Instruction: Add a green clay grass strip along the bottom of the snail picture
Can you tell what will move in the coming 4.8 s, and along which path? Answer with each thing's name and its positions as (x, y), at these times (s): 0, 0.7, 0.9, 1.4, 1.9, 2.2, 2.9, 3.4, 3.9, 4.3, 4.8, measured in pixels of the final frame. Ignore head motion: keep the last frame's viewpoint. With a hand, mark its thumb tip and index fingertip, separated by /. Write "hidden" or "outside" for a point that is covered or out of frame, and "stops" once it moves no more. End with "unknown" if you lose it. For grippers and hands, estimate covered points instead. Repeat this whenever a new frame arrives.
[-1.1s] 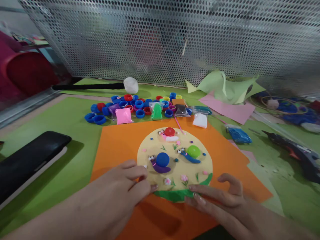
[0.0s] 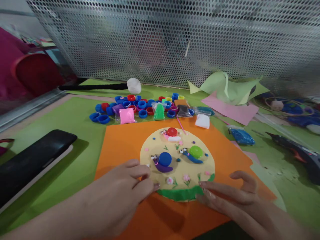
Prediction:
left hand: (138, 194)/(156, 191) (135, 198)/(153, 202) (135, 192)/(149, 201) (134, 198)/(150, 205) (133, 197)/(144, 205) (132, 197)/(138, 206) stops
right hand: outside/(218, 198) outside/(194, 199) outside/(214, 193) outside/(198, 196) outside/(197, 205) outside/(191, 204) outside/(189, 203) (210, 218)/(186, 201) outside/(189, 195) (209, 228)/(189, 200) (212, 234)/(193, 205)

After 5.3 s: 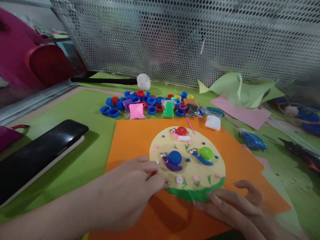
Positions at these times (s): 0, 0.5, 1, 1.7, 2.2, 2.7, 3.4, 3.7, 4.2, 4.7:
right hand: outside/(210, 200) (223, 230)/(199, 204) outside/(207, 206) outside/(212, 204) outside/(190, 213) outside/(192, 212) outside/(221, 202) outside/(212, 205) outside/(221, 195) outside/(215, 207)

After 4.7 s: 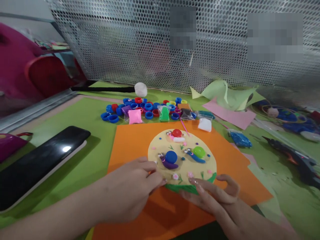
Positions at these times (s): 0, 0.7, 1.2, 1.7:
right hand: outside/(202, 191) (206, 226)/(185, 192) outside/(192, 186) outside/(191, 187)

